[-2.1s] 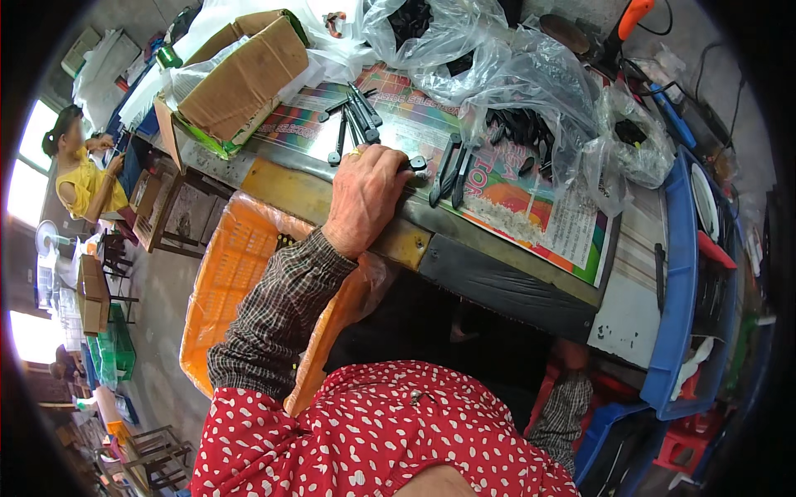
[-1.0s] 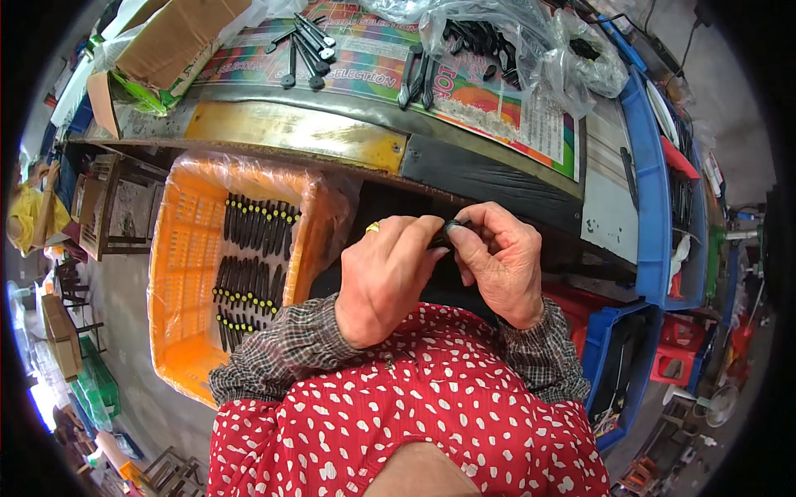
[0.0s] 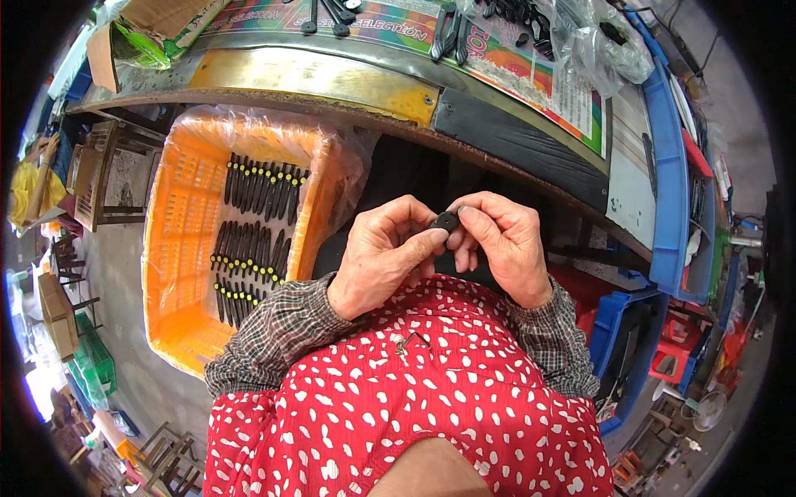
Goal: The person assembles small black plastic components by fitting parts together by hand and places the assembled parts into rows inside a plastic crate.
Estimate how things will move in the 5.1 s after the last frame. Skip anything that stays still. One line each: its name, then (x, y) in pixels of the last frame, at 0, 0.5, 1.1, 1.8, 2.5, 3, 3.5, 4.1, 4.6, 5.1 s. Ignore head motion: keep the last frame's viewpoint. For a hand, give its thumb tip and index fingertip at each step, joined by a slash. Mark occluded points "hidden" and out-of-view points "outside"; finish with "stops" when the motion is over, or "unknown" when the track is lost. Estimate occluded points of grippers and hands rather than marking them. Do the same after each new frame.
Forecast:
black plastic leg with rounded head: (444, 225) (434, 228) (417, 206) (407, 205) (385, 182) (388, 183) (390, 185) (373, 176) (381, 201) (401, 206)
black plastic leg with metal pin: hidden hidden (421, 219) (414, 217) (409, 224) (408, 228) (409, 228) (412, 222) stops
left hand: (439, 235)/(437, 233) (431, 239)/(429, 237) (411, 216)/(413, 208) (405, 218)/(404, 214) (394, 191)/(399, 189) (400, 195)/(399, 193) (401, 200)/(400, 193) (372, 185)/(384, 174) (372, 214)/(376, 215) (395, 220)/(398, 218)
right hand: (466, 212)/(449, 218) (451, 211)/(442, 223) (409, 239)/(412, 230) (409, 235)/(408, 233) (407, 236)/(408, 239) (405, 241)/(404, 242) (406, 240)/(405, 241) (410, 234)/(409, 238) (411, 232)/(406, 224) (412, 233)/(407, 201)

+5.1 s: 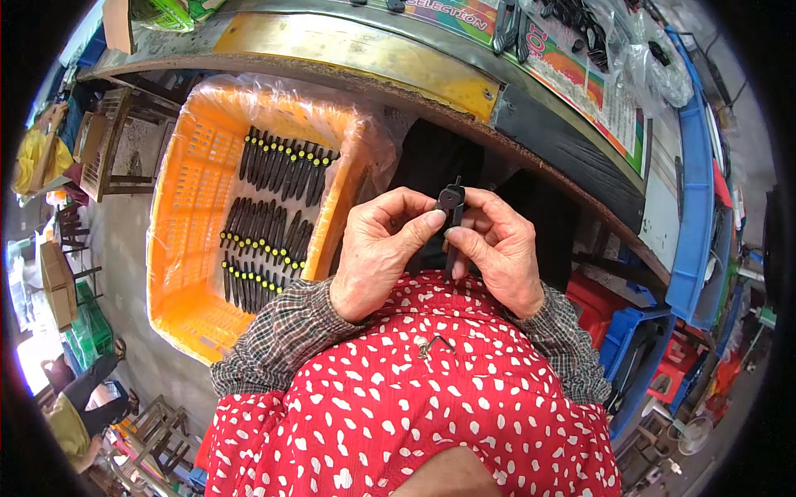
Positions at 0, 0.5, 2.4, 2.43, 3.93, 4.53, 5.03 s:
black plastic leg with rounded head: (445, 204) (448, 207) (471, 201) (473, 196) (425, 75) stops
left hand: (438, 218)/(440, 216) (443, 221)/(445, 221) (471, 208)/(471, 206) (469, 205)/(472, 204) (414, 86)/(422, 83) stops
right hand: (452, 234)/(450, 198) (448, 238)/(447, 198) (481, 190)/(483, 195) (481, 188)/(484, 194) outside outside outside

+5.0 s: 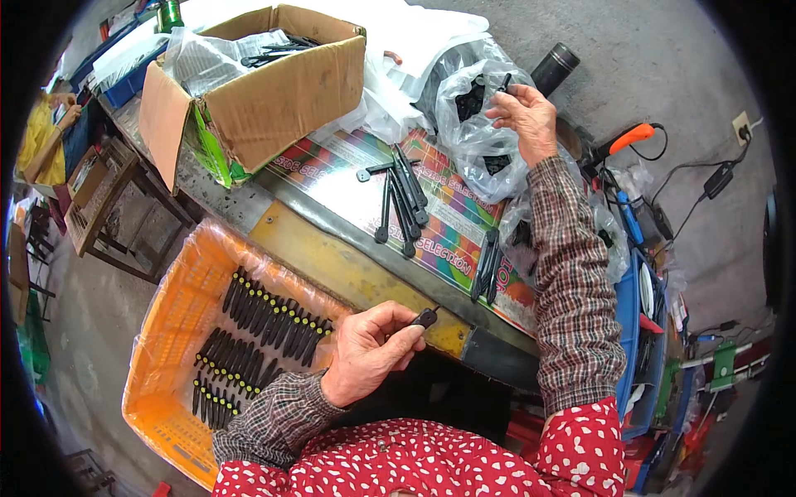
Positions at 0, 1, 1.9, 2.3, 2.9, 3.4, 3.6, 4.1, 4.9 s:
black plastic leg with rounded head: (424, 319) (458, 392) (472, 411) (473, 413) (474, 419) (468, 422) (466, 422) (469, 422) (460, 421)
black plastic disc head with short stem: (505, 86) (514, 379) (505, 404) (501, 406) (495, 411) (486, 417) (484, 417) (481, 417) (467, 417)
left hand: (417, 332)/(420, 327) (450, 401)/(452, 398) (463, 422)/(469, 412) (465, 420)/(468, 418) (464, 428)/(469, 423) (457, 429)/(463, 421) (457, 429)/(462, 420) (462, 431)/(463, 428) (455, 424)/(455, 429)
right hand: (498, 97)/(502, 90) (521, 383)/(517, 361) (512, 404)/(511, 391) (510, 402)/(512, 394) (506, 405)/(501, 399) (492, 417)/(492, 409) (487, 419)/(488, 411) (485, 414)/(483, 403) (474, 406)/(466, 407)

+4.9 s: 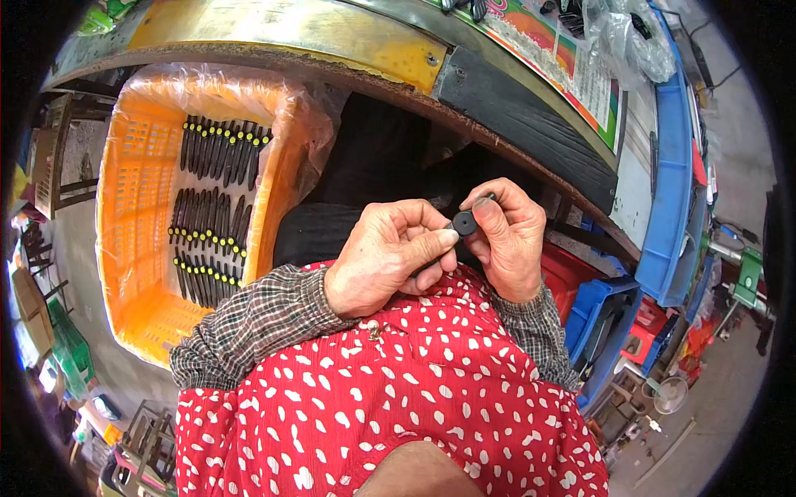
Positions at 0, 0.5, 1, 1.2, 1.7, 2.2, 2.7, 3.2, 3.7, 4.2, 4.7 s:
black plastic leg with rounded head: (458, 227) (457, 220) (489, 210) (506, 188) (481, 166) (478, 160) (475, 170) (505, 159) (500, 169) (492, 165) (492, 166)
black plastic disc head with short stem: (468, 220) (466, 214) (501, 204) (520, 182) (493, 159) (489, 154) (483, 164) (514, 151) (512, 160) (507, 154) (507, 154)
left hand: (449, 233)/(451, 241) (451, 228)/(452, 233) (480, 219)/(480, 216) (493, 207)/(494, 200) (471, 178)/(472, 175) (469, 172)/(468, 172) (470, 182)/(468, 182) (496, 171)/(492, 172) (493, 182)/(494, 182) (486, 182)/(489, 175) (486, 187)/(487, 182)
right hand: (478, 200)/(466, 205) (473, 196)/(466, 200) (520, 189)/(506, 178) (589, 142)/(580, 127) (621, 56)/(618, 54) (612, 50)/(614, 55) (611, 45)/(609, 43) (627, 113)/(631, 104) (520, 188)/(539, 174) (509, 183)/(525, 169) (510, 171)/(518, 150)

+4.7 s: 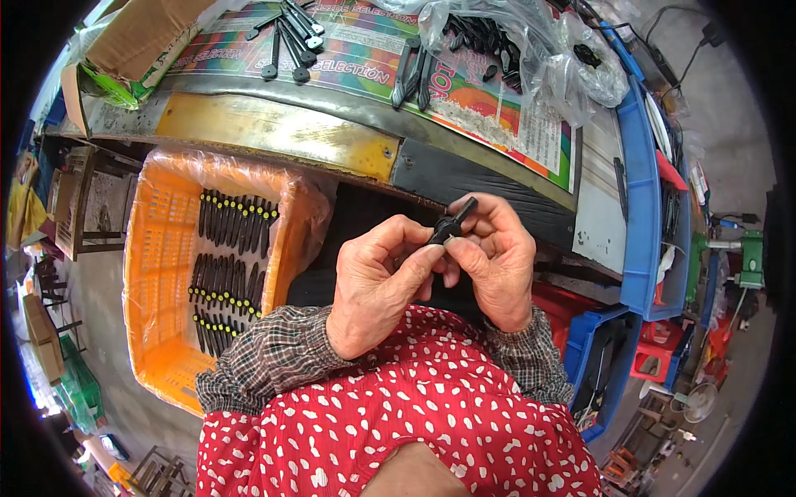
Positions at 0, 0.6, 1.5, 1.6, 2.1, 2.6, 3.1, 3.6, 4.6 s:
black plastic leg with rounded head: (442, 232) (436, 233) (443, 251) (445, 254) (437, 248) (434, 245) (431, 248) (449, 224) (437, 205)
black plastic disc head with short stem: (453, 221) (447, 224) (453, 245) (454, 249) (448, 240) (444, 236) (444, 240) (458, 215) (446, 196)
left hand: (437, 250)/(440, 246) (432, 249)/(433, 251) (438, 261)/(439, 262) (438, 264)/(439, 265) (430, 258)/(435, 258) (430, 256)/(432, 258) (427, 265)/(435, 226) (432, 240)/(446, 212) (424, 223)/(433, 198)
right hand: (456, 235)/(463, 216) (444, 231)/(441, 232) (461, 222)/(452, 224) (464, 222)/(455, 228) (451, 229)/(446, 223) (446, 237)/(442, 221) (453, 226)/(450, 226) (556, 149)/(554, 144) (581, 63)/(585, 63)

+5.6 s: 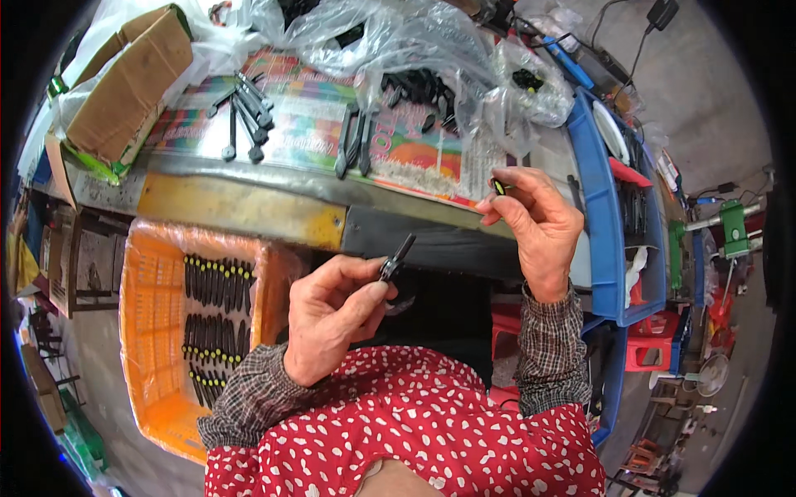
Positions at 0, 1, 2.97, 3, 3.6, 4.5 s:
small black cap with yellow dot: (499, 186) (420, 278) (410, 276) (411, 276) (405, 269) (410, 279)
left hand: (375, 288)/(380, 273) (382, 295)/(386, 275) (386, 301)/(390, 278) (386, 301)/(390, 277) (383, 294)/(386, 268) (384, 303)/(391, 278)
right hand: (498, 199)/(499, 174) (418, 295)/(420, 264) (400, 288)/(418, 266) (400, 287)/(417, 266) (394, 279)/(410, 260) (400, 288)/(430, 258)

